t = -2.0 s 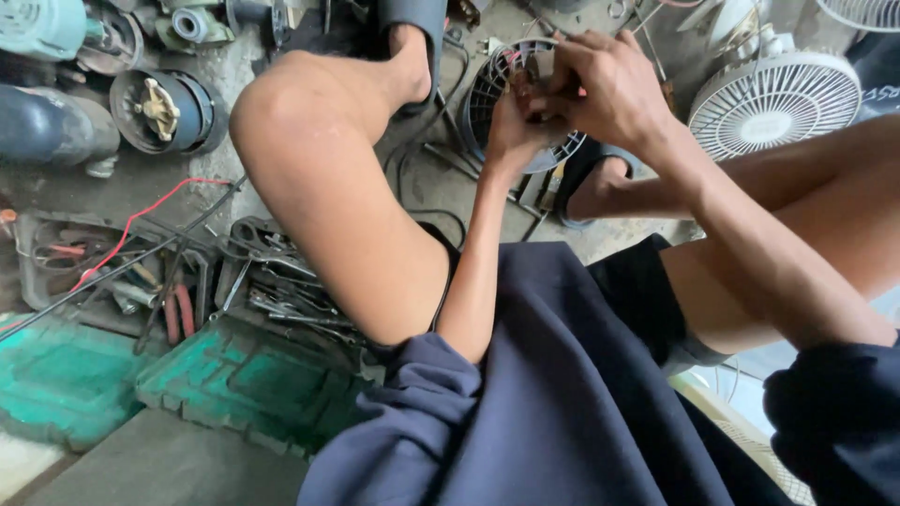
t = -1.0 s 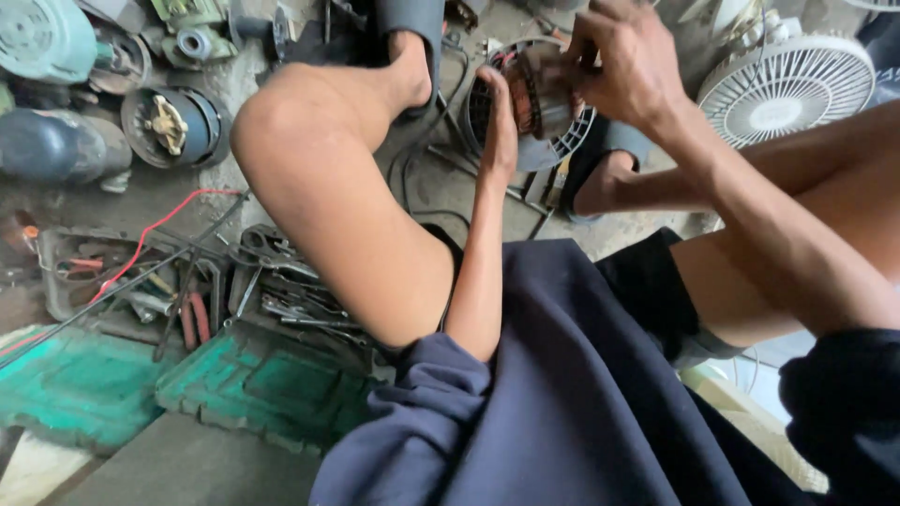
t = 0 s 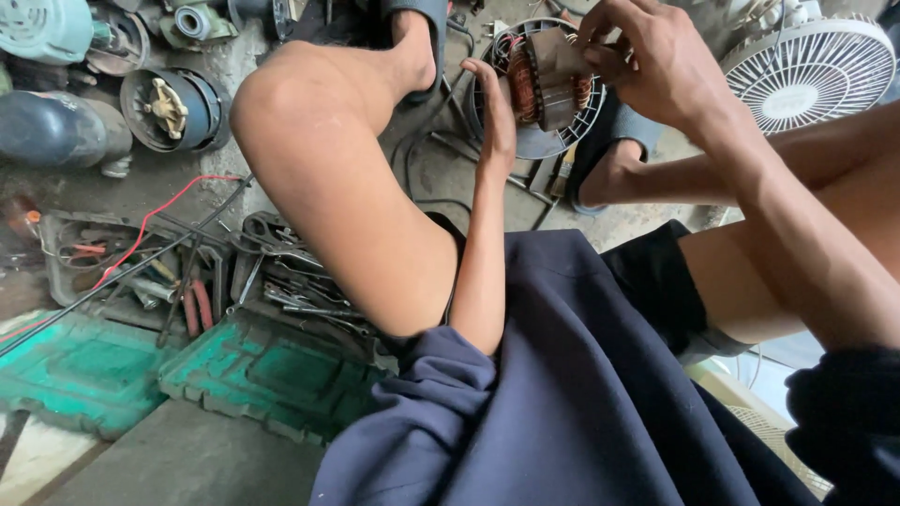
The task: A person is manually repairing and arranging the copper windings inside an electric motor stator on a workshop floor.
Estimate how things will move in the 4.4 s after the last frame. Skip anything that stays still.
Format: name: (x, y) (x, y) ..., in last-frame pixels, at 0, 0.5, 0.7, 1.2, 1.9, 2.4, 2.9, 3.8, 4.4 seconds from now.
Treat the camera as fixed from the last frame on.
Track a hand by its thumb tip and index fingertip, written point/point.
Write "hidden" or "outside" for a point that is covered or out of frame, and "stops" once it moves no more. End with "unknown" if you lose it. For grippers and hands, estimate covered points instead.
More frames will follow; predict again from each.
copper-wound motor stator: (550, 79) (547, 79) (545, 80) (550, 85) (549, 78) (530, 76) (527, 73) (537, 79) (544, 86)
small flat gray scraper: (574, 59) (612, 24) (613, 23) (557, 80) hidden hidden hidden hidden hidden
left hand: (483, 72)/(475, 55) (579, 126)/(567, 100) (577, 125)/(557, 79) (583, 130)/(566, 78) (582, 127)/(567, 98) (590, 121)/(559, 67) (571, 122)/(541, 88) (577, 124)/(548, 87) (582, 126)/(550, 111)
right hand: (597, 53)/(588, 30) (648, 28)/(610, 11) (636, 15)/(608, 18) (557, 83)/(555, 68) (563, 80)/(554, 72) (554, 78)/(550, 71) (539, 73)/(533, 76) (551, 74)/(545, 81) (548, 76)/(537, 77)

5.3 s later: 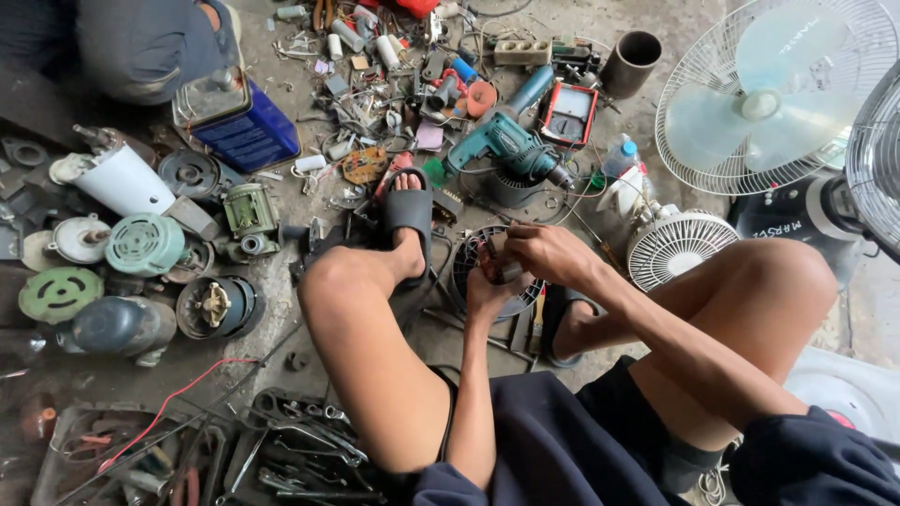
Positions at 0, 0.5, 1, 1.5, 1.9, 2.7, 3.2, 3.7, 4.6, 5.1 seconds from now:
copper-wound motor stator: (502, 259) (501, 258) (503, 257) (501, 260) (499, 266) (501, 267) (500, 268) (503, 268) (498, 267) (495, 276)
left hand: (535, 272)/(518, 271) (531, 276)/(507, 279) (508, 268)/(503, 264) (525, 282)/(511, 272) (526, 280)/(512, 279) (527, 293)/(516, 278) (524, 293)/(518, 278) (527, 296)/(518, 282) (525, 297)/(515, 279) (525, 300)/(509, 294)
right hand: (514, 257)/(512, 255) (501, 259)/(501, 259) (513, 263)/(509, 257) (505, 263)/(499, 260) (513, 265)/(507, 261) (513, 270)/(508, 267) (513, 269)/(509, 267) (599, 277)/(606, 279) (521, 275)/(510, 267) (508, 275)/(512, 279)

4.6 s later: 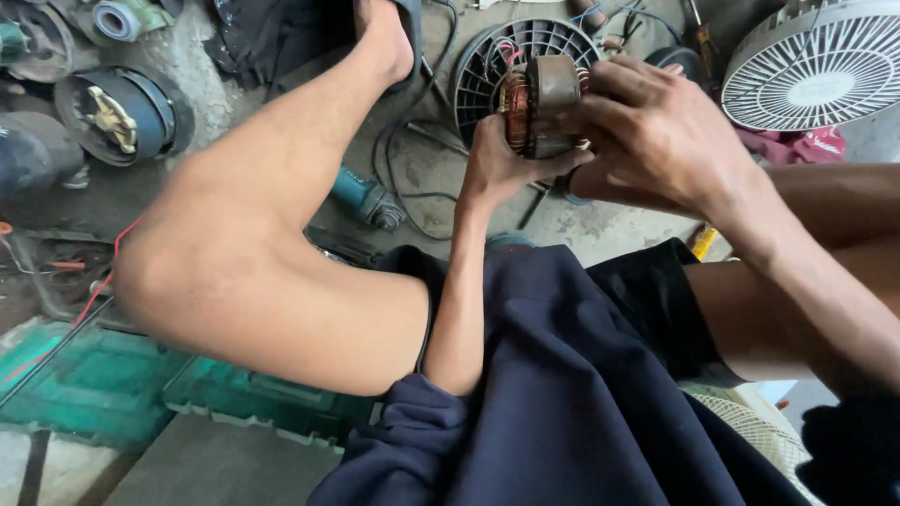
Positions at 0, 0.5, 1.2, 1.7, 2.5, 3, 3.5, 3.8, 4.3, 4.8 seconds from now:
copper-wound motor stator: (546, 107) (538, 121) (543, 115) (547, 109) (547, 120) (545, 114) (545, 119) (542, 113) (532, 124) (541, 115)
left hand: (581, 163)/(570, 129) (579, 168)/(556, 151) (567, 163)/(554, 143) (574, 165)/(564, 138) (575, 170)/(563, 142) (572, 170)/(562, 142) (574, 171)/(561, 137) (573, 170)/(566, 131) (558, 169)/(555, 140) (565, 163)/(560, 136)
right hand: (582, 131)/(566, 116) (562, 135)/(568, 142) (562, 142)/(544, 116) (564, 134)/(548, 122) (569, 142)/(554, 124) (564, 142)/(543, 123) (580, 142)/(558, 132) (589, 139)/(572, 128) (660, 47)/(675, 25) (629, 109)/(632, 112)

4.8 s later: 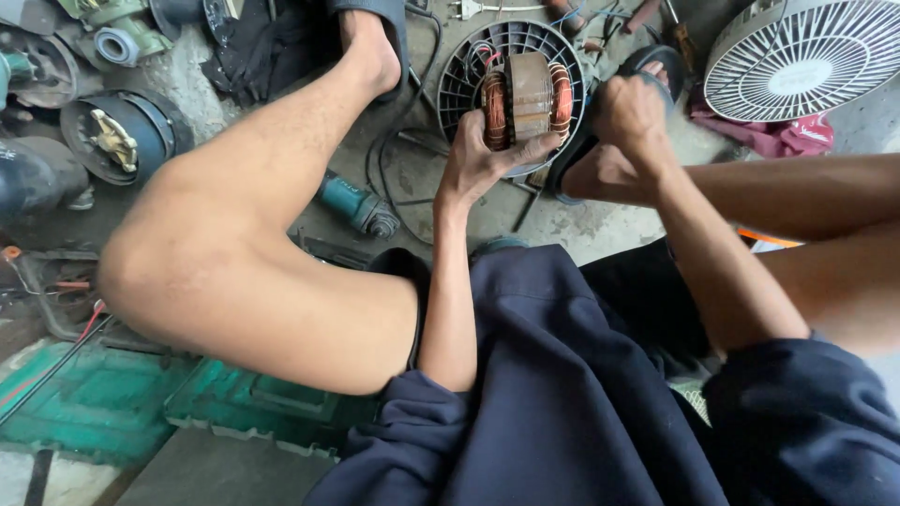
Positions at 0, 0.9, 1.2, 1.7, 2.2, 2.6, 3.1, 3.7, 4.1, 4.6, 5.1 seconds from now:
copper-wound motor stator: (527, 101) (531, 109) (545, 107) (542, 103) (537, 106) (543, 104) (543, 104) (542, 99) (544, 100) (538, 91) (540, 105)
paintbrush with red-tipped handle: hidden hidden (724, 13) (597, 104) (597, 104) (633, 102) (629, 108) (608, 119) (629, 113) (602, 112) (587, 196)
left hand: (553, 146)/(548, 122) (569, 166)/(530, 145) (572, 170)/(554, 137) (572, 163)/(560, 135) (570, 167)/(557, 134) (570, 168)/(555, 137) (569, 167)/(559, 136) (503, 120)/(509, 133) (488, 106)/(509, 94) (484, 100)/(506, 95) (482, 105)/(502, 88)
right hand: (618, 100)/(622, 102) (578, 104)/(591, 100) outside (615, 105)/(658, 68) (612, 127)/(627, 81) (618, 133)/(651, 86) (609, 135)/(646, 91) (616, 146)/(629, 109) (615, 141)/(619, 120) (599, 196)/(587, 167) (589, 214)/(584, 211)

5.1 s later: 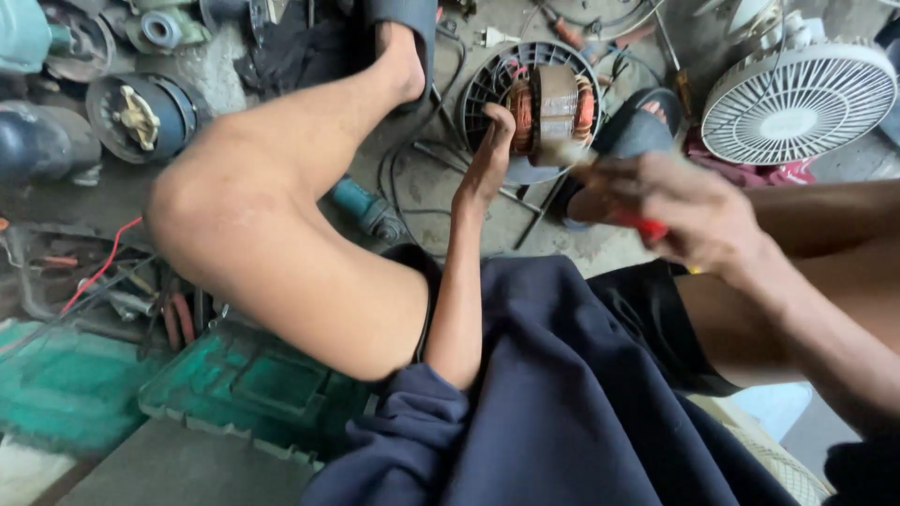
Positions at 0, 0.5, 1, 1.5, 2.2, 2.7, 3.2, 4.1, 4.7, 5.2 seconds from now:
paintbrush with red-tipped handle: (602, 190) (567, 221) (710, 102) (678, 103) (601, 62) (595, 13) (597, 26) (611, 105) (604, 109) (581, 121)
left hand: (501, 106)/(519, 96) (508, 104)/(525, 90) (547, 156)/(552, 128) (549, 139)/(546, 131) (578, 166)/(574, 134) (597, 162)/(553, 139) (591, 165)/(558, 135) (575, 168)/(573, 126) stops
right hand: (601, 208)/(598, 202) (603, 257)/(574, 232) (718, 114)/(744, 66) (679, 109)/(708, 85) (638, 9)/(620, 22) (617, 23)/(609, 16) (629, 39)/(633, 31) (616, 152)/(623, 104) (624, 137)/(636, 97) (609, 131)/(596, 99)

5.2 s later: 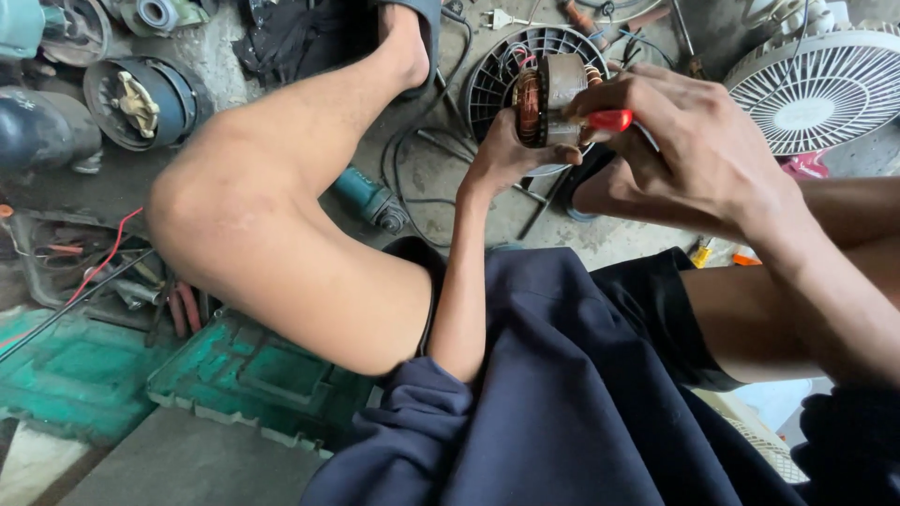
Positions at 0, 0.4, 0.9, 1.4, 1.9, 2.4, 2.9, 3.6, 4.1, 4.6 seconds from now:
copper-wound motor stator: (558, 104) (559, 103) (558, 104) (552, 111) (555, 117) (550, 114) (548, 112) (545, 98) (549, 103) (566, 122)
paintbrush with red-tipped handle: (588, 121) (596, 105) (663, 65) (662, 11) (675, 21) (644, 36) (645, 71) (577, 148) (662, 18) (615, 23)
left hand: (580, 162)/(574, 125) (579, 162)/(575, 122) (578, 163)/(574, 126) (495, 79)/(491, 52) (489, 109)/(521, 96) (484, 118)/(474, 93) (482, 109)/(479, 83) (464, 94)/(495, 65) (487, 100)/(477, 75) (578, 148)/(571, 131)
right hand: (618, 130)/(603, 98) (605, 132)/(607, 100) (659, 73)/(679, 46) outside/(723, 2) (675, 31)/(708, 2) (639, 45)/(653, 8) (649, 69)/(669, 36) (603, 176)/(610, 143) (731, 20)/outside outside

